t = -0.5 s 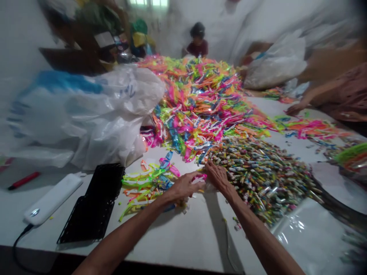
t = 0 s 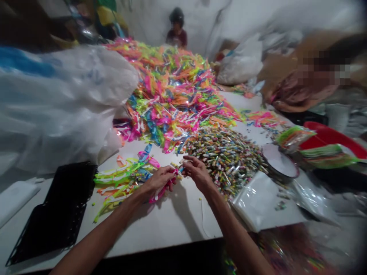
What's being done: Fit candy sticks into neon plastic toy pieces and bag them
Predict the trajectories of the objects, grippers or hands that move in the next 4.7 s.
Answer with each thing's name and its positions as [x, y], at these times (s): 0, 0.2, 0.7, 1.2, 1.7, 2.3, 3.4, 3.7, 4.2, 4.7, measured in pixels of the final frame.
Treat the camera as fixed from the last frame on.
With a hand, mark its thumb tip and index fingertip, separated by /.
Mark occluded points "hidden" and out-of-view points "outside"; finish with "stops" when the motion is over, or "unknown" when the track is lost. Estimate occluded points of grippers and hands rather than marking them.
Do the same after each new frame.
pink plastic toy piece: [165, 188] [167, 188] [169, 189] [164, 189] [154, 183] [144, 177] hidden hidden hidden hidden
blue plastic toy piece: hidden hidden hidden hidden hidden hidden hidden [174, 159] [174, 175] [175, 179]
wrapped candy stick: [181, 168] [183, 170] [183, 173] [179, 176] hidden hidden hidden hidden hidden hidden
wrapped candy stick: hidden hidden hidden hidden [178, 164] [180, 160] [197, 172] [194, 162] [192, 171] [188, 174]
left hand: [176, 174]/[176, 176] [177, 178]/[178, 179] [180, 178]/[181, 182] [177, 177]/[175, 187] unknown
right hand: [184, 163]/[184, 160] [185, 165]/[186, 164] [188, 169]/[188, 166] [185, 174]/[184, 173] [177, 165]/[177, 163] [181, 163]/[180, 162] [196, 171]/[195, 169] [196, 161]/[192, 158] [194, 167]/[195, 165] [193, 169]/[197, 169]

